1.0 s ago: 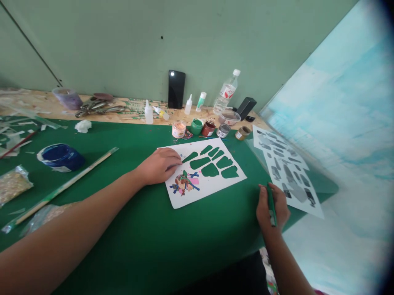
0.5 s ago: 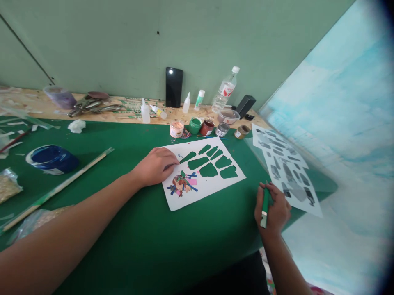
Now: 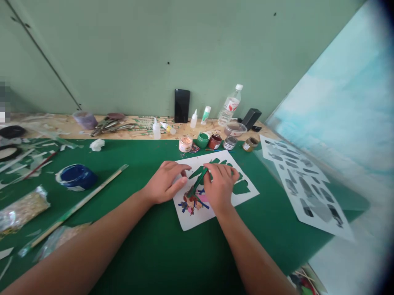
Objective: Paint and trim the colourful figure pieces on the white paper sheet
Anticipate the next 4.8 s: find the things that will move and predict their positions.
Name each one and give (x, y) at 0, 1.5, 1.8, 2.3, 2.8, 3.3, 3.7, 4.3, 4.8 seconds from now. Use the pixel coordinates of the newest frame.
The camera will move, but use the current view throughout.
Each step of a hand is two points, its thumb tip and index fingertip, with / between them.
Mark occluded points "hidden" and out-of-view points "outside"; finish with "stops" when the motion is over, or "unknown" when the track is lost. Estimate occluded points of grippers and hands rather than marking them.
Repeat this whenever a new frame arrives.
green craft knife: (199, 179) (196, 169) (197, 168) (196, 169) (197, 169) (196, 169) (195, 167) stops
left hand: (187, 178)/(191, 170) (185, 171)/(185, 171) (185, 172)/(186, 172) (185, 173)/(185, 171) (184, 172)/(183, 171) (184, 173)/(183, 172) (183, 171)/(182, 170) stops
right hand: (213, 168)/(206, 164) (207, 169)/(214, 162) (207, 170)/(214, 165) (207, 169)/(214, 168) (207, 169)/(213, 169) (210, 174)/(209, 164) (213, 173)/(209, 164) (214, 173)/(214, 161) (213, 173)/(210, 165)

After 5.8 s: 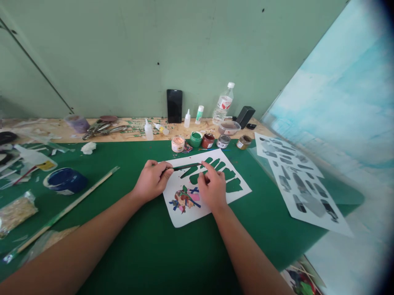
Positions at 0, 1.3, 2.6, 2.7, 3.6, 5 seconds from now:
green craft knife: (184, 166) (184, 168) (207, 174) (208, 172) (212, 174) (224, 172)
white paper sheet with cut-outs and colourful figure: (203, 186) (203, 186) (203, 186) (203, 184) (202, 188) (203, 195)
left hand: (171, 170)/(171, 172) (171, 171)/(172, 172) (179, 191)/(186, 170) (178, 189)/(186, 171) (170, 181)/(183, 172) (172, 179)/(182, 171)
right hand: (202, 173)/(200, 163) (202, 174)/(200, 163) (203, 170)/(199, 165) (204, 170)/(199, 167) (186, 179)/(186, 181) (201, 173)/(203, 175)

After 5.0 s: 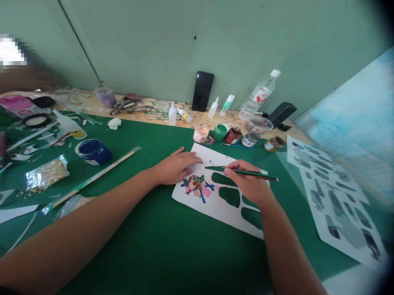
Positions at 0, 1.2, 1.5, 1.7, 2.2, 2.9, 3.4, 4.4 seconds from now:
green craft knife: (251, 174) (214, 162) stops
white paper sheet with cut-outs and colourful figure: (223, 193) (222, 205) stops
right hand: (224, 169)/(225, 172) (194, 170)/(195, 172) (193, 171)/(193, 173) (194, 172)/(193, 173) (193, 173)/(193, 175) (194, 172)/(193, 175) stops

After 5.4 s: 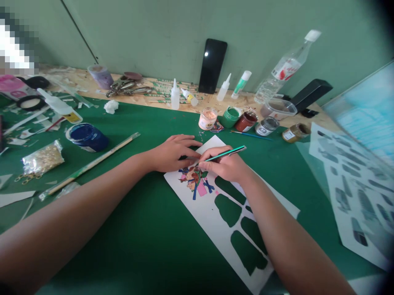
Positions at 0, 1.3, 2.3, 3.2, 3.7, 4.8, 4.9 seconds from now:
green craft knife: (223, 155) (225, 156) (225, 162) (229, 162) (230, 161) (232, 164) (231, 165)
right hand: (200, 164)/(200, 166) (202, 163)/(202, 167) (203, 162)/(208, 169) (204, 162)/(208, 169) (203, 166)/(204, 169) (206, 166)/(208, 172) (206, 166)/(208, 172)

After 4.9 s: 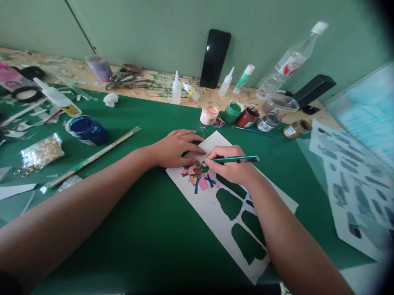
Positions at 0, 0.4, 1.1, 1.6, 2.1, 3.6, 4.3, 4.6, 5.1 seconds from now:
green craft knife: (233, 160) (232, 162) (233, 156) (229, 158) (228, 172) (233, 170) (235, 176) (236, 176) (240, 173)

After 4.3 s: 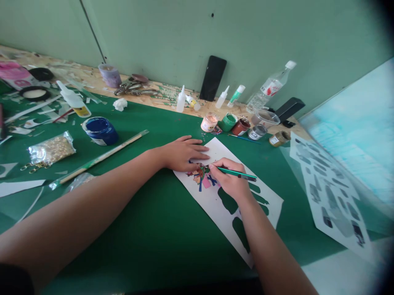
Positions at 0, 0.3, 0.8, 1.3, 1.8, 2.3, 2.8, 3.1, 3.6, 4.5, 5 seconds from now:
green craft knife: (235, 174) (236, 174) (239, 172) (237, 190) (264, 161) (250, 164) (252, 167) (251, 167) (252, 170) stops
white paper sheet with cut-outs and colourful figure: (230, 194) (230, 194) (230, 194) (228, 209) (191, 196) (192, 189) stops
right hand: (212, 166)/(212, 172) (212, 166)/(214, 173) (212, 163)/(214, 170) (227, 175)/(219, 170) (246, 154)/(229, 155) (231, 172)/(227, 169) (227, 173)/(229, 175) (226, 174)/(228, 175) (226, 174)/(229, 177) (228, 174)/(231, 178) (228, 174)/(232, 178)

